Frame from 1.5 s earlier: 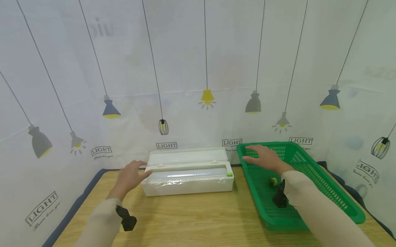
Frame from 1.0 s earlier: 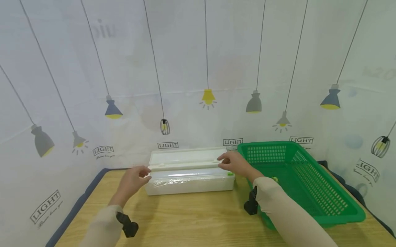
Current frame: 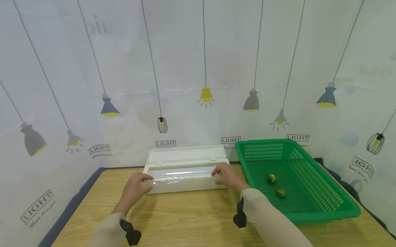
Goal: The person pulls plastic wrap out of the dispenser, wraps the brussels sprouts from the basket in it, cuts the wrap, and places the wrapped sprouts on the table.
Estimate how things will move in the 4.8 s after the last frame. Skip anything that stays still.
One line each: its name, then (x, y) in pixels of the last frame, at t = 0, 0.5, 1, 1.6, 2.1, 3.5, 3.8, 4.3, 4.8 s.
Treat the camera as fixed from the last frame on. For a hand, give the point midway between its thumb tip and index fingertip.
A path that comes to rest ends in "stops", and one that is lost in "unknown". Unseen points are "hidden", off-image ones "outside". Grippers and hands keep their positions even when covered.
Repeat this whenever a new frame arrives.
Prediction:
clear plastic wrap sheet: (183, 178) (183, 176) (183, 173) (184, 168) (184, 165) (184, 157) (184, 155) (184, 152) (184, 149)
left hand: (156, 180) (154, 177) (153, 173) (152, 165) (152, 160) (147, 144) (146, 140) (144, 134) (142, 130)
right hand: (213, 176) (215, 173) (215, 170) (216, 160) (216, 155) (217, 138) (218, 135) (219, 129) (220, 125)

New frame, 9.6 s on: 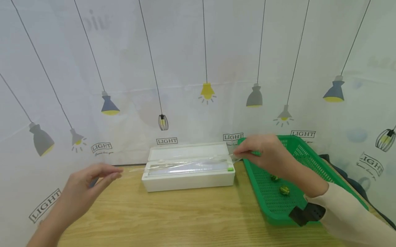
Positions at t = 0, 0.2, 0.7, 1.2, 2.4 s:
clear plastic wrap sheet: (184, 165) (183, 173) (185, 189) (187, 202) (190, 212)
left hand: (124, 171) (123, 181) (124, 203) (134, 224) outside
right hand: (235, 154) (236, 166) (237, 196) (237, 222) (237, 246)

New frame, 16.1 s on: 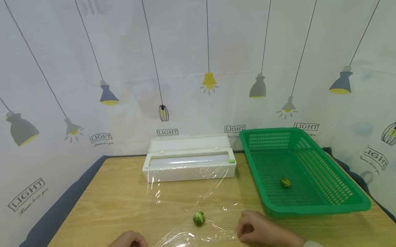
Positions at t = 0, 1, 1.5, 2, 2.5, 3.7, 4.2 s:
clear plastic wrap sheet: (191, 204) (190, 196) (190, 194) (191, 196) (191, 197) (194, 192) (194, 192)
right hand: (238, 231) (230, 206) (227, 196) (227, 200) (226, 201) (201, 214) (201, 212)

